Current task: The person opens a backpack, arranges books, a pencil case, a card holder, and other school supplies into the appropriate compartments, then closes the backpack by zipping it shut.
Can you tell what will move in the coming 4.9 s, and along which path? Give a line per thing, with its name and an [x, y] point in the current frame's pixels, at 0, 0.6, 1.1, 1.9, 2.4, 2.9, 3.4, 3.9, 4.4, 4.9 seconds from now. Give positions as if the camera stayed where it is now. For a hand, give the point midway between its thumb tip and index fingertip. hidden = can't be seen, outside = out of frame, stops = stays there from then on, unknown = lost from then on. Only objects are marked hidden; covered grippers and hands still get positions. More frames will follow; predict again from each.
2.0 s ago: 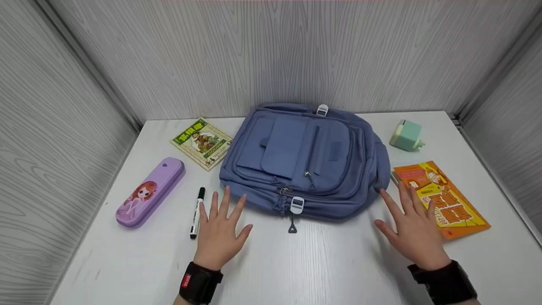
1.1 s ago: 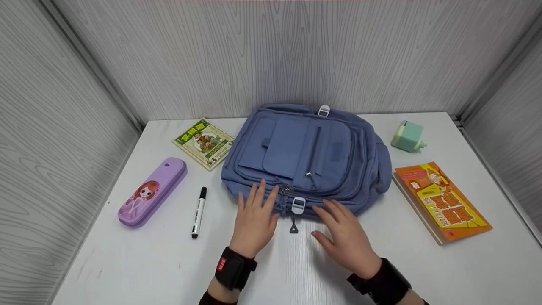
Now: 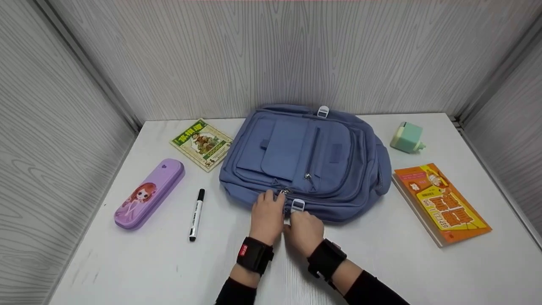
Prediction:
blue backpack: [305, 162] [305, 162] [305, 163] [304, 165] [303, 166] [303, 166] [303, 166] [304, 168] [304, 175] [304, 181]
left hand: [279, 200] [282, 200] [280, 203] [267, 202] [266, 202] [292, 206] [346, 212] [343, 214] [333, 228] [326, 238]
right hand: [286, 223] [290, 223] [322, 227] [370, 224] [380, 208] [377, 211] [372, 219] [375, 219] [383, 209] [390, 196]

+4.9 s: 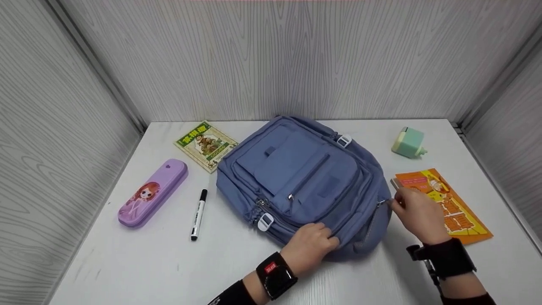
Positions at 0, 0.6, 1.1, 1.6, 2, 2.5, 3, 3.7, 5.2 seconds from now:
left hand: [326, 240] [296, 233] [265, 222] [256, 216] [318, 229] [333, 231] [326, 235] [316, 240] [312, 247]
right hand: [390, 199] [395, 202] [400, 208] [394, 210] [392, 211] [391, 210] [387, 206] [386, 191] [378, 177]

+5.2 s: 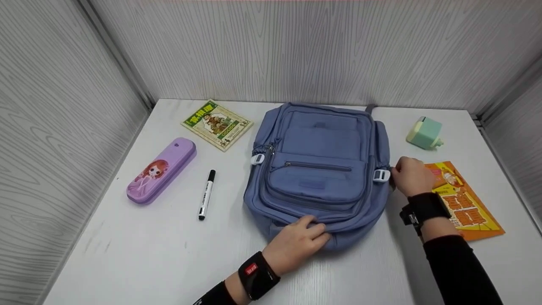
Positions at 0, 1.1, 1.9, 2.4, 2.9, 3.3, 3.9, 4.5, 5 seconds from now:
left hand: [321, 233] [323, 234] [321, 226] [250, 148] [225, 147] [228, 153] [220, 150] stops
right hand: [392, 167] [378, 196] [344, 220] stops

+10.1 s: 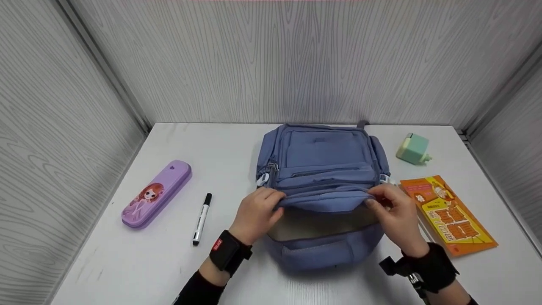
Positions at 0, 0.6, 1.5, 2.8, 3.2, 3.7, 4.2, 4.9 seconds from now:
orange book: [447, 215] [447, 215] [443, 218] [437, 223] [443, 227] [442, 226] [438, 215] [442, 219]
right hand: [364, 193] [465, 205] [467, 228] [437, 204] [389, 213] [382, 229] [407, 247] [452, 234]

